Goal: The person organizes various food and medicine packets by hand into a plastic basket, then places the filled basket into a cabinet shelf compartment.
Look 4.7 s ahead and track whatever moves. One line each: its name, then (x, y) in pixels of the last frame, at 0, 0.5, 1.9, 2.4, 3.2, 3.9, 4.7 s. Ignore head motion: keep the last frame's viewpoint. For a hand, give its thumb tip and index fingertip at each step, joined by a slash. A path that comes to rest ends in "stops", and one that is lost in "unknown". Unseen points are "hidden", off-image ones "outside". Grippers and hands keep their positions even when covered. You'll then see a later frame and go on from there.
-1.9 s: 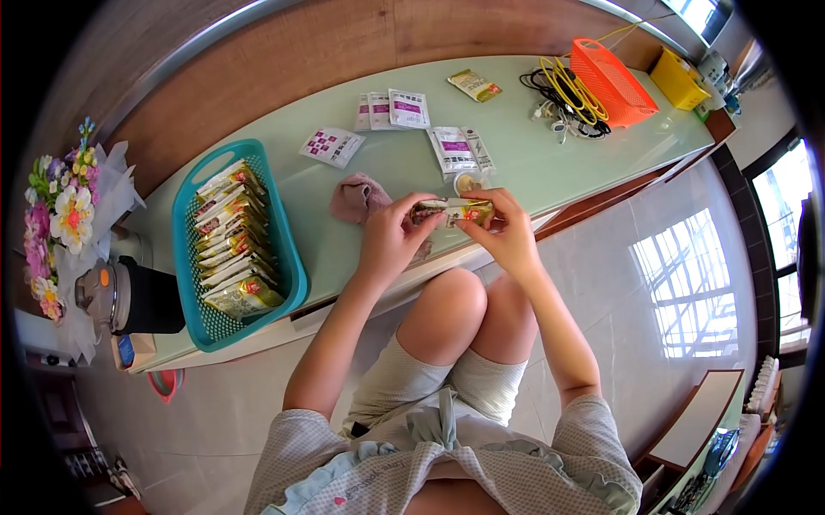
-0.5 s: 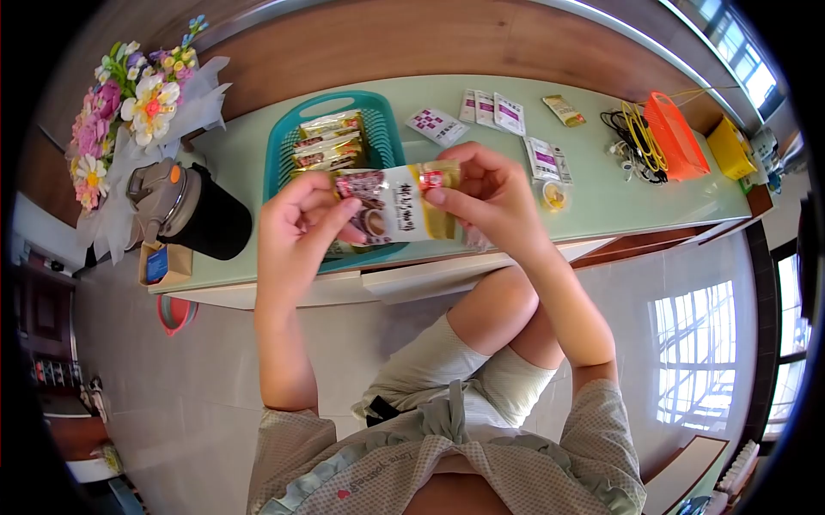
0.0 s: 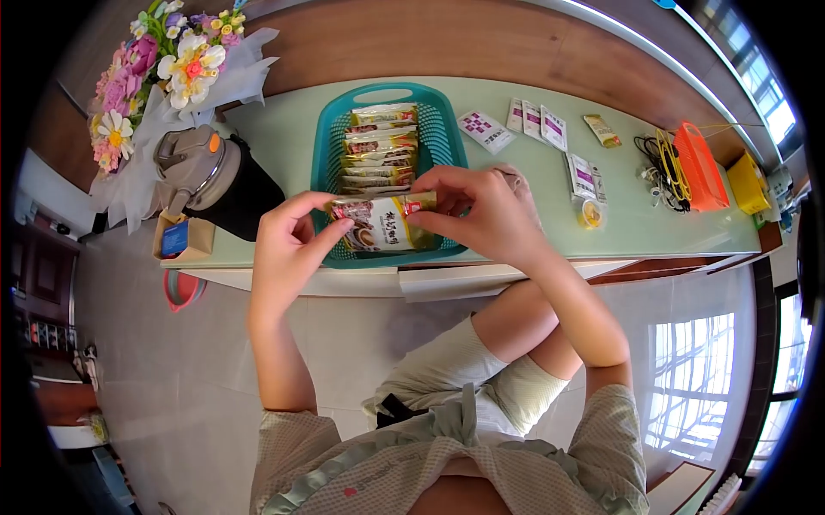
yellow and white drink packet: (383, 221) (368, 240) (387, 240) stops
yellow and white drink packet: (602, 130) (602, 130) (602, 130) (602, 130) (602, 130) (592, 147) (606, 196)
left hand: (345, 225)/(336, 206) (338, 242)/(335, 228) (436, 213)/(434, 208) (595, 241)/(592, 237) (601, 174)/(603, 164) (588, 162)/(587, 121) (592, 202)/(582, 203)
right hand: (413, 221)/(419, 199) (409, 237)/(411, 227) (469, 210)/(467, 204) (562, 236)/(562, 227) (606, 165)/(615, 147) (604, 163)/(603, 151) (619, 198)/(620, 194)

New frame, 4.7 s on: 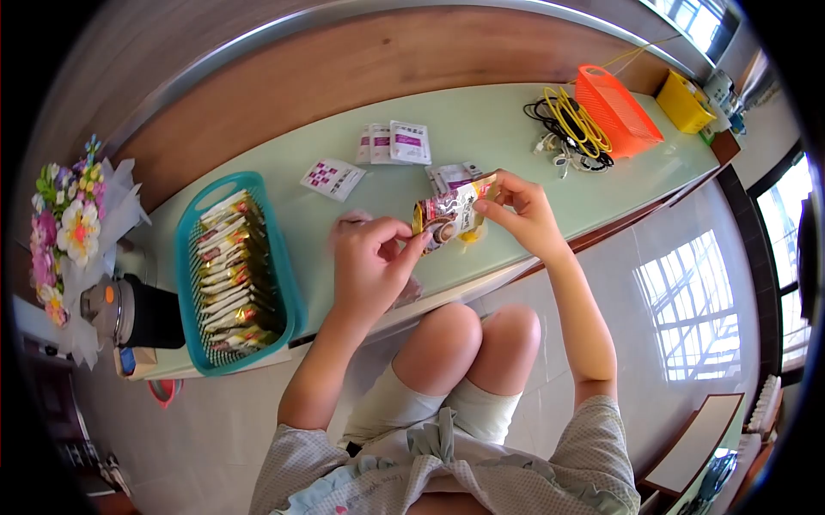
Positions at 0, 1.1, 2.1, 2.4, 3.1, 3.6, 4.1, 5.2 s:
yellow and white drink packet: (455, 211) (259, 305) (273, 275) stops
white stick sachets: (473, 171) (473, 171) (473, 171) (473, 171) (473, 171) (473, 171) (480, 174) (413, 232)
white sachet with purple stripe: (452, 179) (452, 179) (452, 179) (452, 179) (452, 179) (452, 179) (457, 173) (420, 204)
left hand: (423, 235)/(411, 240) (246, 342)/(237, 318) (269, 329)/(274, 317) (322, 324)/(327, 312) (425, 243)/(429, 231) (442, 224)/(450, 193) (427, 204)/(431, 176) (356, 256)/(361, 239)
right hand: (473, 207)/(476, 200) (254, 281)/(238, 281) (313, 301)/(291, 297) (365, 303)/(347, 300) (488, 218)/(482, 204) (483, 206)/(482, 189) (489, 208)/(483, 188) (444, 214)/(440, 209)

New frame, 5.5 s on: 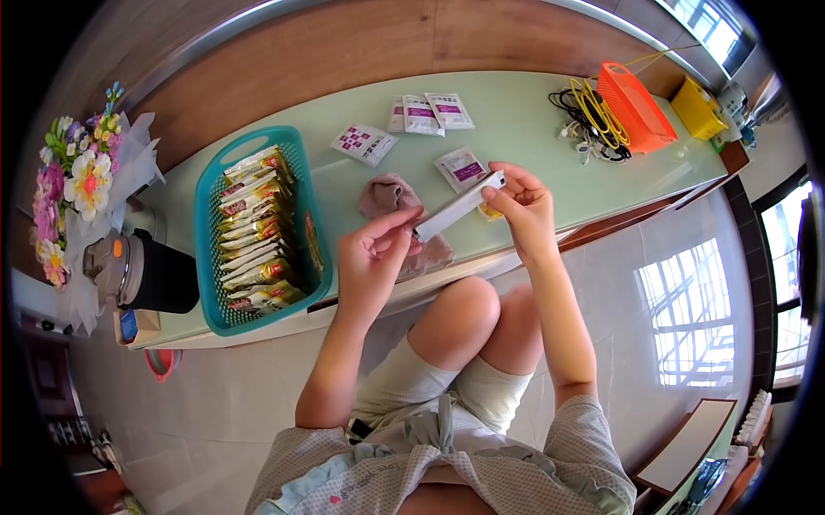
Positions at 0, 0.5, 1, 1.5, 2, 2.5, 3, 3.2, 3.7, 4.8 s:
yellow and white drink packet: (312, 242) (312, 242) (312, 242) (312, 242) (312, 242) (312, 242) (312, 242) (312, 242) (311, 237) (305, 225)
white stick sachets: (459, 206) (423, 216) (307, 234) (297, 270) (293, 266) (300, 278) (306, 266) (316, 262) (322, 272) (315, 267)
left hand: (412, 228)/(415, 206) (403, 243)/(400, 218) (296, 257)/(290, 238) (289, 263)/(292, 246) (287, 265)/(291, 252) (294, 274)/(299, 272) (283, 253)/(291, 247) (292, 266)/(299, 262) (300, 282)/(305, 272) (287, 248)/(292, 231)
right hand: (482, 189)/(485, 163) (445, 208)/(441, 166) (298, 224)/(297, 204) (295, 253)/(294, 243) (298, 265)/(303, 259) (303, 274)/(305, 265) (317, 246)/(314, 237) (306, 220)/(302, 201) (300, 202)/(312, 193) (473, 182)/(472, 155)

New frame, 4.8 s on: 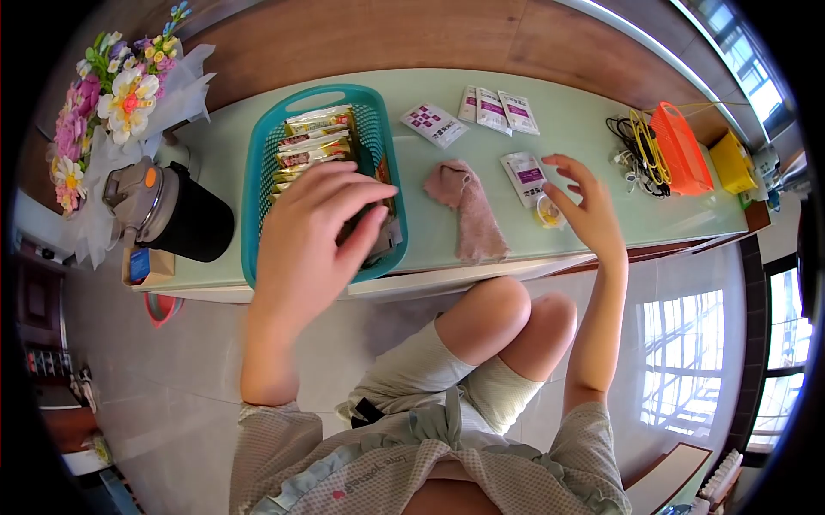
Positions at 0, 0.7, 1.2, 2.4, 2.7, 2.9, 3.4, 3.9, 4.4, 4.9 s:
small clear cup with yellow contents: (550, 211) (552, 212) (523, 198) (366, 123) (366, 136) (359, 139) (358, 136) (361, 149) stops
left hand: (374, 211)/(384, 195) (548, 248)/(550, 211) (528, 273)/(530, 210) (353, 166)/(354, 131) (351, 162)/(345, 118) (343, 163)/(341, 123) (343, 160)/(346, 147) (347, 150)/(355, 129) (506, 283)/(515, 240) (541, 223)/(528, 180)
right hand: (547, 188)/(549, 162) (545, 234)/(563, 203) (519, 223)/(536, 190) (372, 139)/(347, 104) (374, 144)/(358, 119) (371, 140)/(350, 109) (357, 138)/(336, 108) (424, 159)/(413, 124) (496, 226)/(487, 195) (538, 206)/(554, 181)

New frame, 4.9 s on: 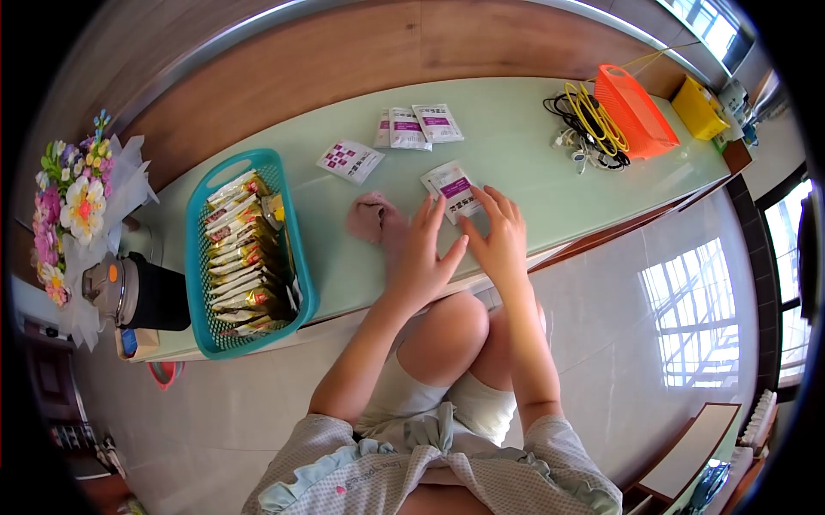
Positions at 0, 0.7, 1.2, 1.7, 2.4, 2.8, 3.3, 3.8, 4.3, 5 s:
white sachet with purple stripe: (452, 189) (450, 197) (435, 228) (368, 248) (271, 231) (282, 252) (293, 265) (287, 262) stops
left hand: (463, 239)/(443, 197) (444, 219)/(420, 181) (403, 255)/(402, 229) (356, 324)/(357, 290) (227, 287)/(260, 256) (262, 285)/(272, 255) (270, 283)/(278, 265) (277, 294)/(279, 283) (268, 282)/(271, 265) (444, 247)/(457, 217)
right hand: (464, 219)/(477, 189) (463, 214)/(465, 185) (463, 229)/(464, 196) (392, 218)/(380, 176) (258, 200)/(251, 179) (275, 221)/(270, 211) (283, 233)/(280, 219) (277, 235)/(283, 219) (295, 222)/(293, 209) (422, 232)/(422, 225)

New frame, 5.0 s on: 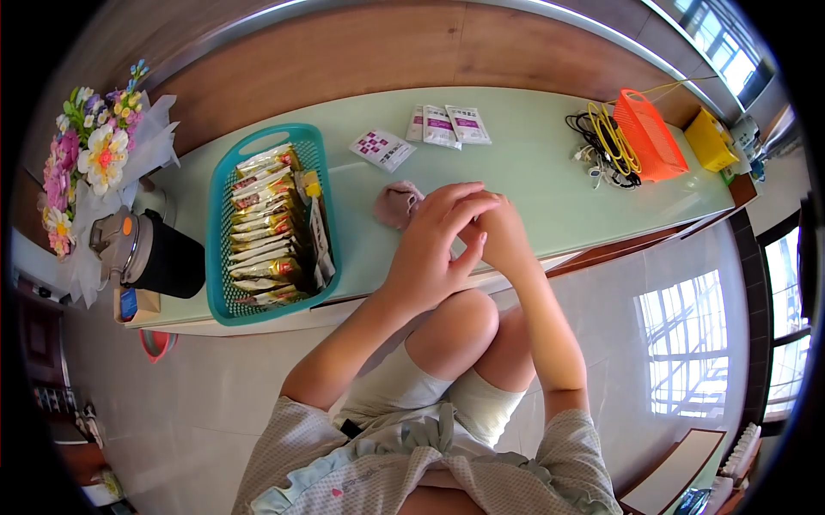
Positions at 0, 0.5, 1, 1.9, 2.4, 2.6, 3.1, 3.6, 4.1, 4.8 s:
white sachet with purple checkered pattern: (383, 149) (383, 149) (374, 144) (428, 156) (457, 202) (458, 212) (420, 197) (312, 193) (298, 223) (307, 234)
left hand: (478, 234)/(494, 206) (427, 166)/(411, 134) (406, 163)/(378, 138) (419, 165)/(396, 131) (458, 223)/(441, 182) (452, 234)/(434, 187) (384, 247)/(368, 171) (274, 223)/(297, 206) (280, 229)/(286, 200) (309, 250)/(298, 193)
right hand: (453, 221)/(453, 215) (431, 171)/(430, 157) (389, 161)/(394, 134) (455, 161)/(454, 147) (489, 189)/(492, 157) (498, 203)/(502, 162) (453, 190)/(446, 165) (341, 180)/(328, 161) (304, 208)/(297, 192) (301, 193)/(291, 180)

